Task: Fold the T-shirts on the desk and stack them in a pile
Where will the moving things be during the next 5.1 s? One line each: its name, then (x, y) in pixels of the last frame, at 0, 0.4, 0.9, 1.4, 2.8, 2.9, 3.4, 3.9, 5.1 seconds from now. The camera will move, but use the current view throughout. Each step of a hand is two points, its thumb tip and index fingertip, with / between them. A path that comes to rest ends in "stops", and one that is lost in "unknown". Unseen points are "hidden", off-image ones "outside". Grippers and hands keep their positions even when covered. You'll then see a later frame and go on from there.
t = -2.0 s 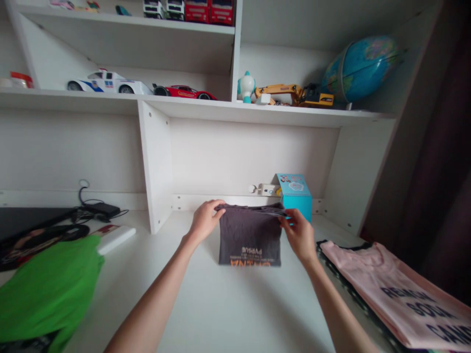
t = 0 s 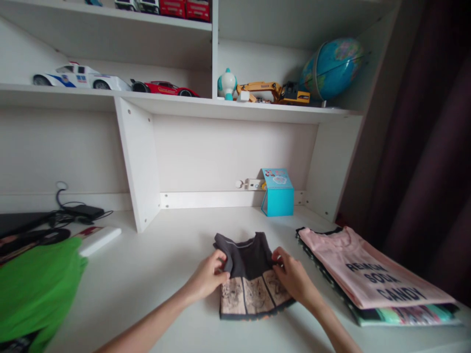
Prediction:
dark gray T-shirt with beige print: (250, 278) (344, 250) (347, 258) (350, 264) stops
green T-shirt with beer mug print: (37, 292) (37, 292) (37, 292) (37, 292) (37, 297) (39, 296) (186, 232) (212, 251) (240, 268)
left hand: (228, 274)/(231, 264) (309, 247)/(310, 229) (315, 283)/(315, 264) (208, 264)/(214, 257) (77, 230)/(72, 237) (77, 230)/(72, 237) (239, 247)/(237, 247) (230, 284)/(243, 263) unknown
right hand: (279, 267)/(273, 261) (369, 237)/(358, 229) unknown

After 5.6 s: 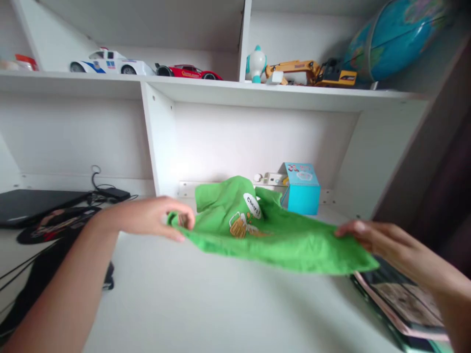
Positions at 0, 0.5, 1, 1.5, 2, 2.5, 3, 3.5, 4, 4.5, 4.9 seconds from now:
green T-shirt with beer mug print: (258, 233) (247, 282) (241, 275) (242, 272) (243, 266) (241, 260) (242, 259) (242, 261) (243, 261) (246, 264) (245, 265)
left hand: (183, 237)/(187, 225) (228, 228)/(225, 218) (223, 231)/(217, 220) (220, 227)/(215, 218) (225, 215)/(221, 210) (229, 217)/(222, 208) stops

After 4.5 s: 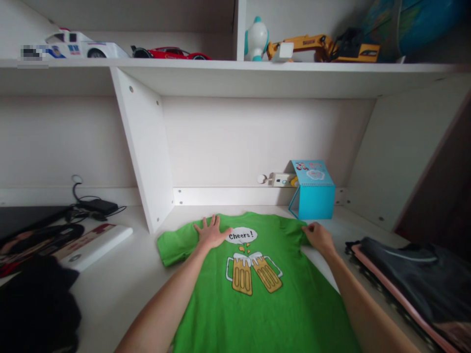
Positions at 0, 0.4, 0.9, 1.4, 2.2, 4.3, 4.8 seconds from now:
green T-shirt with beer mug print: (256, 286) (255, 287) (254, 285) (253, 284) (253, 287) (279, 307) (280, 303)
left hand: (230, 228)/(219, 216) (230, 228)/(219, 216) (230, 228)/(219, 216) (229, 228)/(221, 216) (186, 248)/(182, 237) (237, 206)/(235, 206) (229, 234)/(226, 225)
right hand: (303, 228)/(305, 230) (305, 226)/(304, 223) (286, 224)/(283, 219) (269, 231)/(273, 221) (272, 234)/(274, 223) unknown

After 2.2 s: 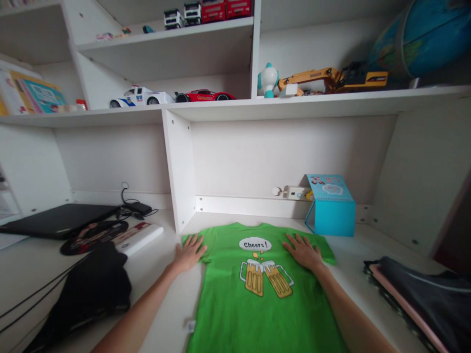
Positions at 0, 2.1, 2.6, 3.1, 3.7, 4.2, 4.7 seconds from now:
green T-shirt with beer mug print: (265, 291) (290, 314) (291, 311) (285, 306) (280, 301) (277, 298) (285, 302)
left hand: (207, 246)/(204, 237) (253, 214)/(250, 214) (244, 239)/(242, 231) (245, 241)/(240, 229) (254, 249)/(252, 237) stops

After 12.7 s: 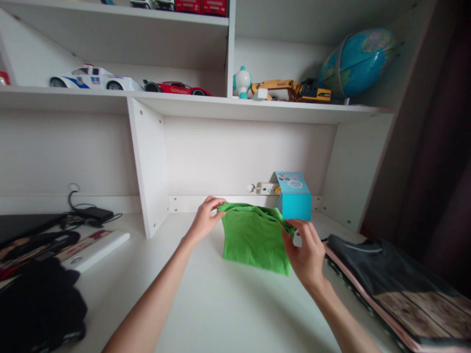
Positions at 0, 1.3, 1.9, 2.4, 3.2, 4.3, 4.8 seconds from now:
green T-shirt with beer mug print: (256, 237) (241, 265) (243, 276) (242, 272) (253, 282) hidden (393, 283)
left hand: (225, 212)/(228, 205) (217, 249)/(214, 249) (220, 242)/(220, 237) (217, 247)/(213, 253) (225, 267)/(226, 250) (293, 282)/(289, 258) unknown
right hand: (286, 232)/(283, 224) (253, 268)/(250, 251) (272, 259)/(269, 248) (266, 256)/(269, 253) (271, 264)/(266, 256) unknown

